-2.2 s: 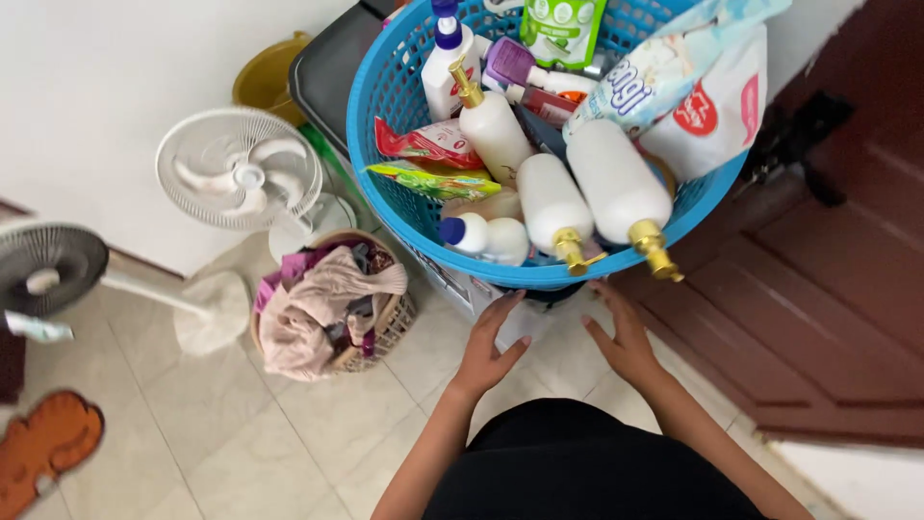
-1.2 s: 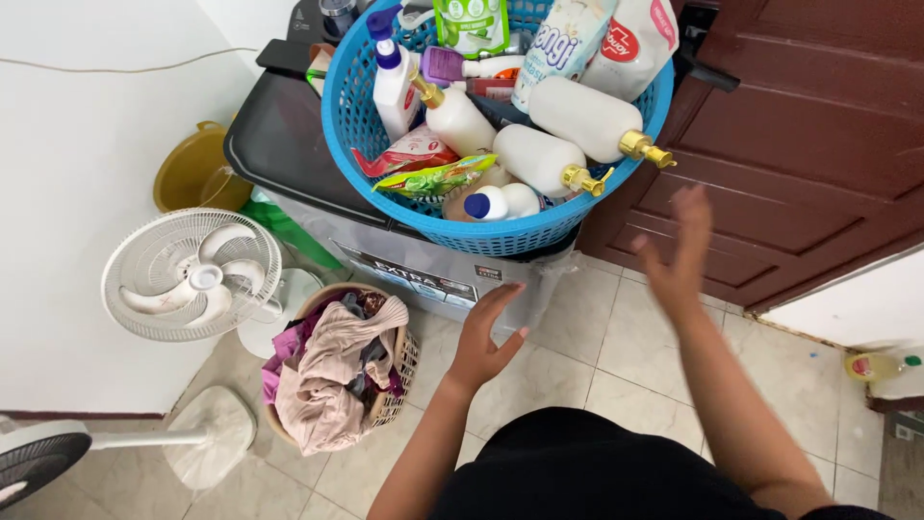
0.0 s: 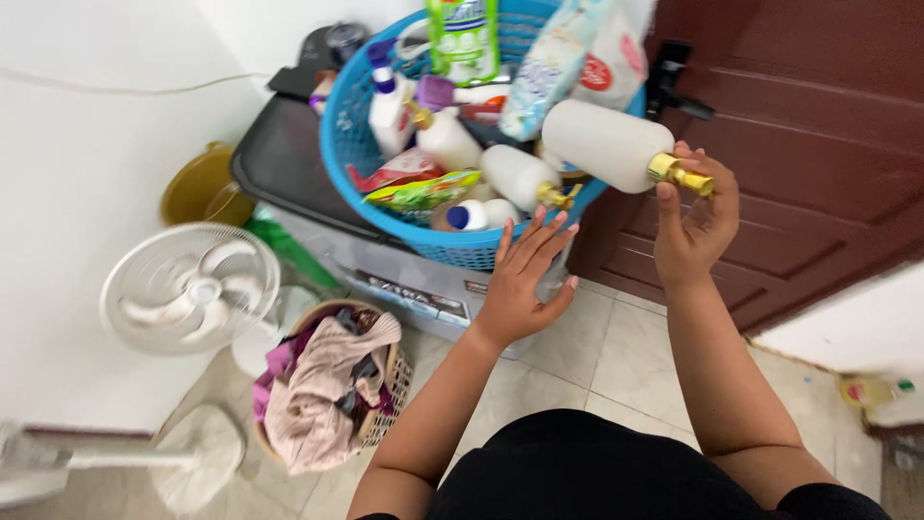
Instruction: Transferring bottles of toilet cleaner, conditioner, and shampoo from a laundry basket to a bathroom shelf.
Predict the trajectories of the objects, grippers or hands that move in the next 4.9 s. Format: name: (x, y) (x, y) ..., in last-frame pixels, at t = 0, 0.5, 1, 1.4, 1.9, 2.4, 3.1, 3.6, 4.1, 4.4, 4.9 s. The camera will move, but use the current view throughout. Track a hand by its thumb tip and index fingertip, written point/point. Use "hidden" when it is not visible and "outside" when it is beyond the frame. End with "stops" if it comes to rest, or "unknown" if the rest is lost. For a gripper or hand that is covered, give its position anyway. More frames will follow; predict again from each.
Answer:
white conditioner bottle with gold pump: (611, 147) (723, 274) (598, 259) (595, 252) (644, 251) (611, 246) (614, 240) (656, 239) (702, 246) (737, 262) (732, 293)
left hand: (578, 277)/(580, 228) (716, 315)/(714, 245) (567, 259)/(591, 237) (568, 247)/(572, 214) (618, 234)/(629, 215) (586, 234)/(599, 215) (591, 230)/(598, 203) (628, 227)/(616, 187) (690, 234)/(689, 194) (726, 249)/(736, 213) (710, 270)/(734, 237)
right hand: (658, 179)/(682, 163) (788, 261)/(836, 241) (632, 285)/(646, 233) (592, 282)/(634, 233) (672, 318)/(679, 271) (633, 323)/(623, 294) (650, 263)/(660, 218) (700, 265)/(757, 227) (754, 271)/(782, 227) (792, 287)/(824, 247) (760, 322)/(807, 292)

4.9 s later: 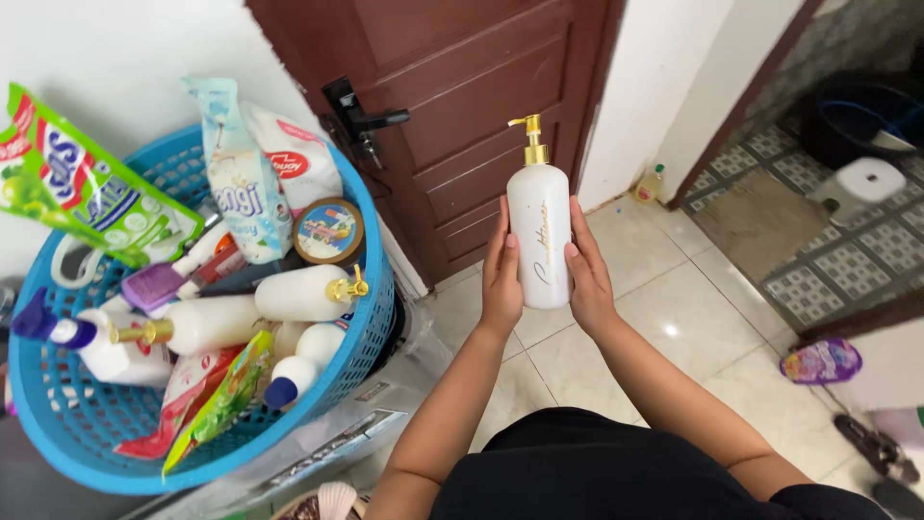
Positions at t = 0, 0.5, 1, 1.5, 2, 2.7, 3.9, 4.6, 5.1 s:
white conditioner bottle with gold pump: (540, 230) (690, 259) (837, 280) (909, 272) outside outside outside outside outside
left hand: (515, 239)/(506, 202) (657, 258)/(669, 217) (800, 269)/(825, 232) (871, 260)/(896, 225) (907, 198)/outside outside outside outside outside
right hand: (573, 245)/(576, 201) (717, 289)/(743, 247) (866, 319)/(914, 280) outside outside outside outside outside outside

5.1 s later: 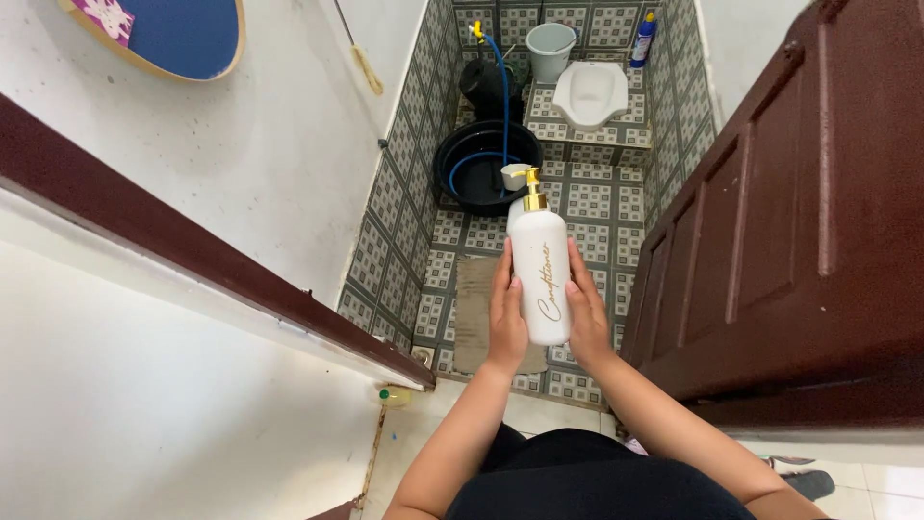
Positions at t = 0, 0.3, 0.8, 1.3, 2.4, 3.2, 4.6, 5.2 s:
white conditioner bottle with gold pump: (541, 270) (510, 223) (471, 166) (467, 161) (485, 117) (487, 100) (442, 43) (428, 28)
left hand: (513, 281)/(507, 243) (483, 231)/(478, 198) (449, 172)/(446, 142) (447, 166)/(444, 138) (471, 125)/(465, 106) (475, 107)/(470, 88) (455, 51)/(426, 36) (433, 30)/(411, 23)
right hand: (572, 281)/(572, 240) (538, 233)/(539, 196) (493, 175)/(498, 144) (489, 171)/(495, 142) (501, 121)/(499, 102) (503, 105)/(501, 87) (454, 47)/(451, 30) (442, 31)/(435, 16)

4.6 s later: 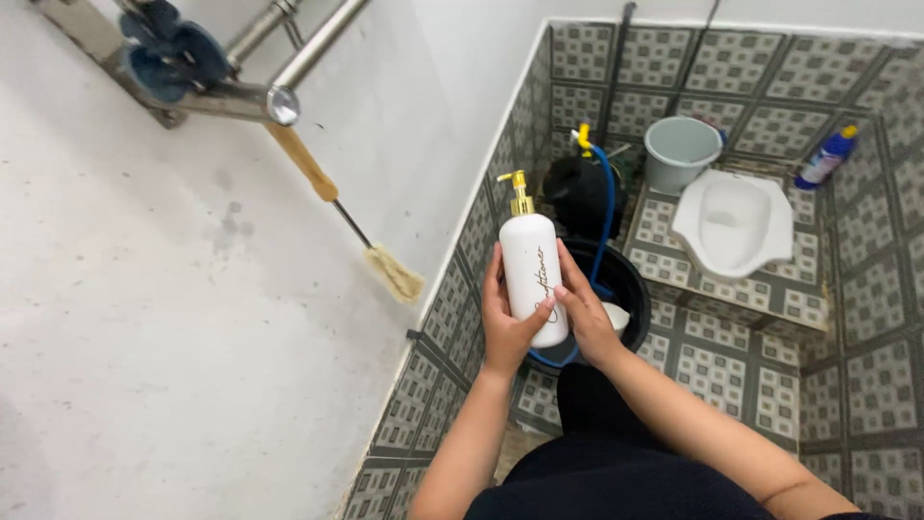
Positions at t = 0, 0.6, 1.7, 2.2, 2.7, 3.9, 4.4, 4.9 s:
white conditioner bottle with gold pump: (533, 273) (510, 225) (522, 88) (515, 82) (534, 83) hidden hidden hidden
left hand: (560, 305)/(500, 249) (517, 243)/(474, 211) (534, 107)/(464, 104) (538, 98)/(461, 87) (561, 103)/(477, 92) unknown
right hand: (559, 287)/(558, 243) (536, 235)/(526, 196) (544, 97)/(501, 73) (542, 103)/(493, 84) (552, 100)/(501, 79) outside unknown

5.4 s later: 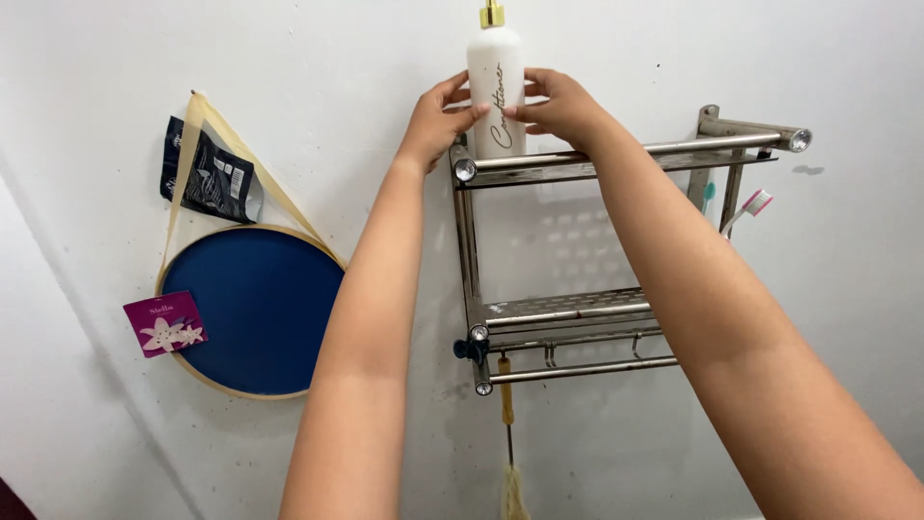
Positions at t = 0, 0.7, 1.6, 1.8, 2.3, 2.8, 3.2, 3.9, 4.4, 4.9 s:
left hand: (488, 110)/(470, 73) (475, 122)/(464, 88) (430, 173)/(436, 155) (417, 234)/(420, 210) (467, 470)/(461, 430) outside/(473, 506) outside outside outside outside
right hand: (508, 115)/(514, 78) (508, 123)/(522, 82) (615, 110)/(604, 85) (636, 199)/(633, 162) (621, 459)/(608, 425) outside/(600, 485) outside/(599, 511) outside outside outside

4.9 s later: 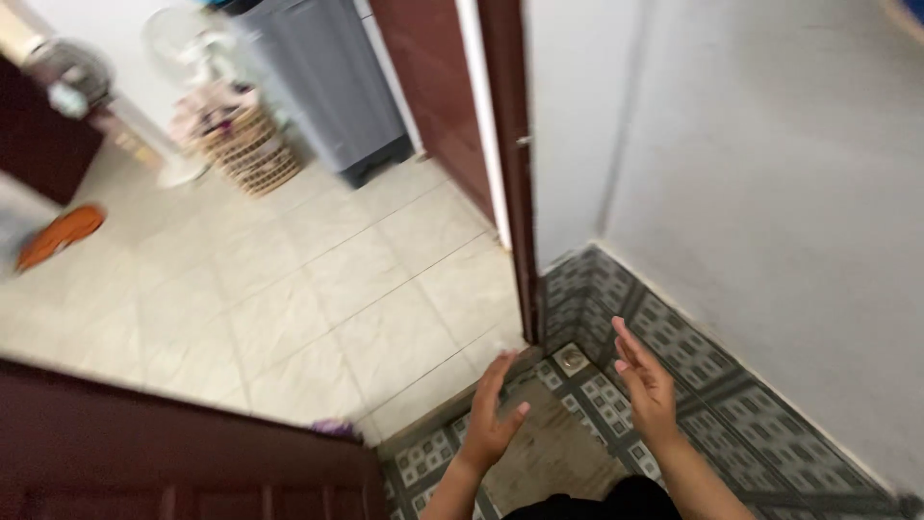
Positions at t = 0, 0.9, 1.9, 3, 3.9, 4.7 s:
left hand: (525, 399)/(519, 356) (477, 372)/(444, 340) (330, 302)/(309, 281) (235, 113)/(208, 97) (195, 115)/(188, 107) (126, 65)/(132, 65)
right hand: (621, 365)/(620, 327) (523, 312)/(506, 283) (384, 243)/(377, 228) (281, 76)/(277, 69) (239, 67)/(233, 61) (177, 58)/(173, 49)

